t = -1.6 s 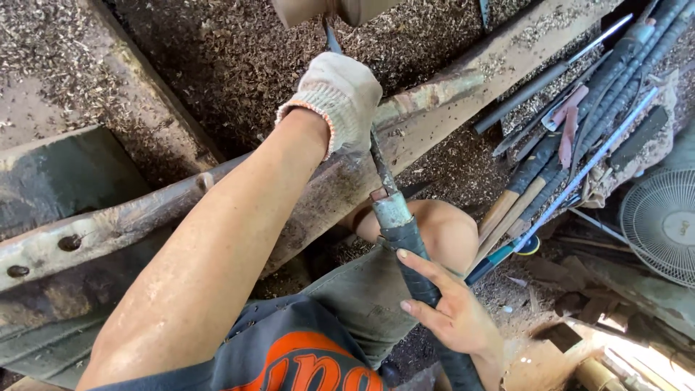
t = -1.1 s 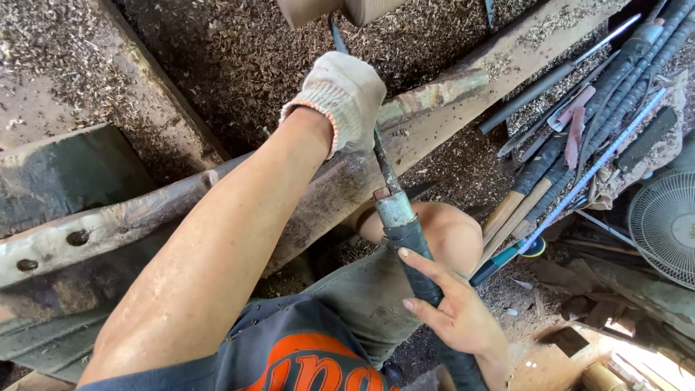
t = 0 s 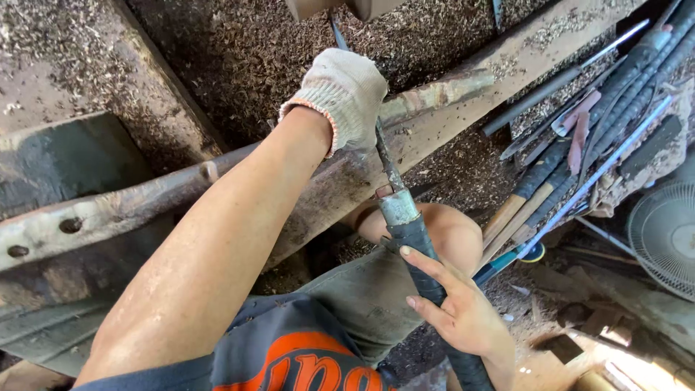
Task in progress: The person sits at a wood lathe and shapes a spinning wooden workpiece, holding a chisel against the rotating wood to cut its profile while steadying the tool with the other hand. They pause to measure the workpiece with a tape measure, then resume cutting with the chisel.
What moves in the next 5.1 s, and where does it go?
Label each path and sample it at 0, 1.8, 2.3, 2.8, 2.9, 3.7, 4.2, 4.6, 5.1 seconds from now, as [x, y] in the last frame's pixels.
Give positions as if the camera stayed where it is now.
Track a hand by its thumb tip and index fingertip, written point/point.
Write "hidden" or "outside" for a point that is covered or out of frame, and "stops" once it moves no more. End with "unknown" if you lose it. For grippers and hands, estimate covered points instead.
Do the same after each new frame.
long chisel with black-wrapped handle: [406, 228] [476, 207] [459, 196] stops
white measuring tape strip: [599, 174] [599, 174] [599, 174] [534, 170] [604, 139] outside outside outside [138, 41]
right hand: [412, 303]/[408, 252] [472, 236]/[463, 208] [407, 228]/[406, 221] [489, 217]/[487, 218] [519, 207]/[518, 202] outside outside outside [375, 109]/[350, 87]

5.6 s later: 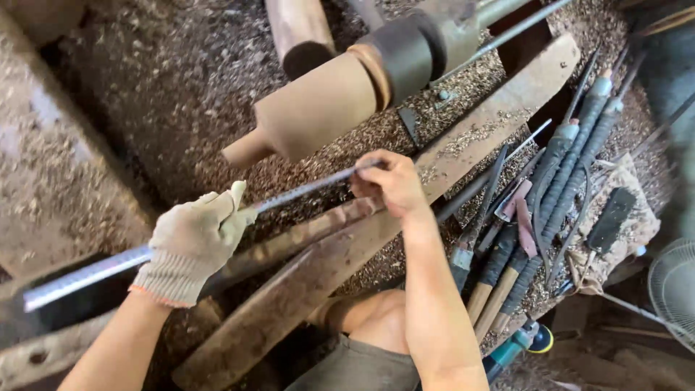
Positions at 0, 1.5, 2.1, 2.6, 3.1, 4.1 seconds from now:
long chisel with black-wrapped handle: [456, 278] [456, 278] [456, 278] [456, 278] [453, 271] [448, 256]
white measuring tape strip: [206, 228] [238, 210] [251, 208] [252, 211] [283, 238] [535, 236]
left hand: [245, 209]/[242, 192] [248, 200]/[238, 176] [249, 199]/[238, 200] [250, 198]/[238, 193] [263, 214]/[242, 192] [261, 190]/[209, 131]
right hand: [363, 171]/[358, 165] [358, 126]/[364, 110] [359, 124]/[364, 110] [361, 125]/[367, 111] [424, 165]/[420, 150] [405, 299]/[442, 288]

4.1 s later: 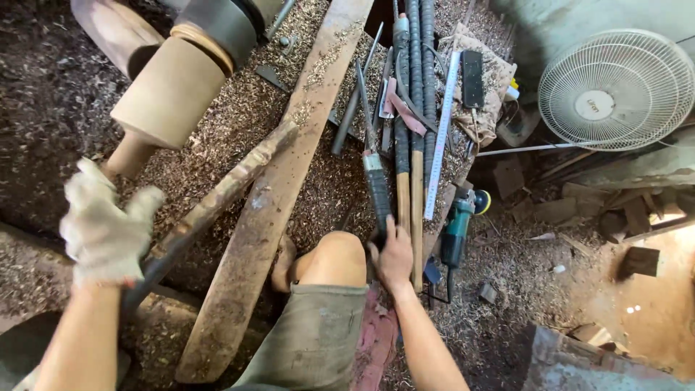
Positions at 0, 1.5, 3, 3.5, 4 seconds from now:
long chisel with black-wrapped handle: [377, 182] [346, 284] [312, 299] [311, 300] [367, 334]
left hand: [162, 195]/[87, 165] [194, 231]/[151, 192] [225, 200]/[213, 183] [222, 207]/[213, 184] [222, 214]/[215, 190]
right hand: [371, 241]/[393, 215] [363, 349]/[343, 275] unknown

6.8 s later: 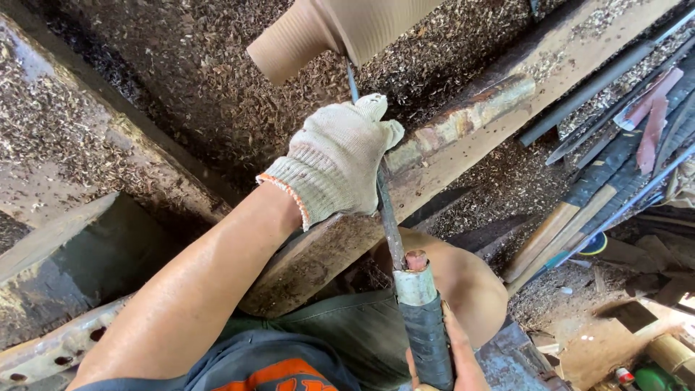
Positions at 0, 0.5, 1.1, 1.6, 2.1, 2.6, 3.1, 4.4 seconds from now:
long chisel with black-wrapped handle: [421, 312] [422, 307] [413, 315] [413, 313] [414, 309] [419, 306] [420, 298] [427, 291]
left hand: [370, 191]/[388, 141] [360, 181]/[376, 141] [355, 187]/[374, 146] [357, 194]/[378, 140] [358, 189]/[378, 146] [364, 197]/[386, 137] [365, 185]/[380, 140] [365, 199]/[373, 147]
right hand: outside/[430, 341] [424, 383]/[446, 305] [405, 362]/[442, 314] [414, 365]/[436, 312] [412, 352]/[446, 307] [416, 374]/[441, 305] [420, 376]/[442, 293] [435, 371]/[450, 282]

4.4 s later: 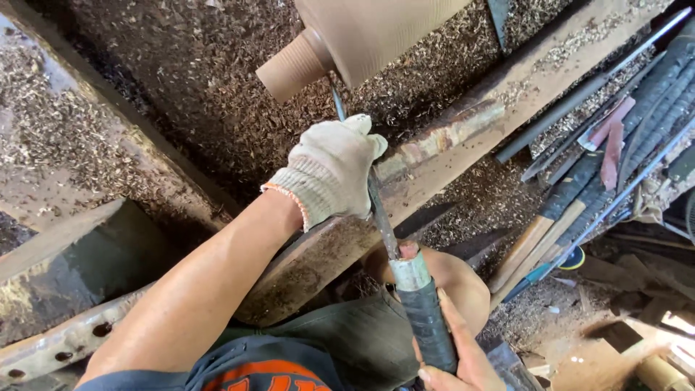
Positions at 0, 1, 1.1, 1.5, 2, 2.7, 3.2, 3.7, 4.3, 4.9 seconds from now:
long chisel with black-wrapped handle: [417, 295] [415, 293] [417, 292] [430, 292] [412, 299] [408, 299] [409, 296] [419, 293] [453, 279] [485, 257]
left hand: [359, 207]/[366, 160] [361, 197]/[371, 157] [360, 198]/[372, 158] [364, 198]/[372, 158] [360, 211]/[368, 162] [359, 209]/[370, 162] [362, 204]/[373, 160] [360, 206]/[372, 160] [377, 195]/[381, 154] [395, 180]/[391, 152]
right hand: [427, 376]/[438, 290] [422, 375]/[436, 292] [426, 375]/[441, 291] [444, 377]/[452, 287] [422, 384]/[431, 295] [415, 385]/[424, 293] [415, 379]/[431, 292] [429, 374]/[442, 291] [474, 360]/[477, 278] [509, 329]/[506, 247]

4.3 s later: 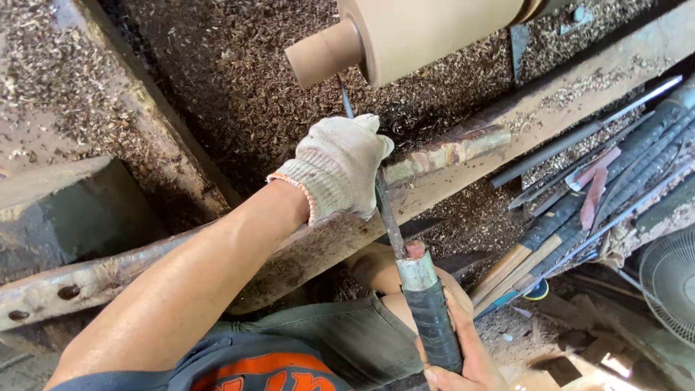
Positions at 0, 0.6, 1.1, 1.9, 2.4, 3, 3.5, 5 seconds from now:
long chisel with black-wrapped handle: [424, 294] [457, 276] [477, 264] [453, 311] [443, 332] [423, 315] [416, 291] [415, 283]
left hand: [362, 201]/[372, 161] [381, 189]/[381, 161] [387, 191]/[386, 160] [342, 72]/outside [335, 123]/[319, 44] [380, 166]/[411, 141] [370, 179]/[373, 158] [369, 180]/[369, 152]
right hand: [433, 378]/[444, 297] [470, 350]/[475, 269] [494, 332]/[490, 253] unknown

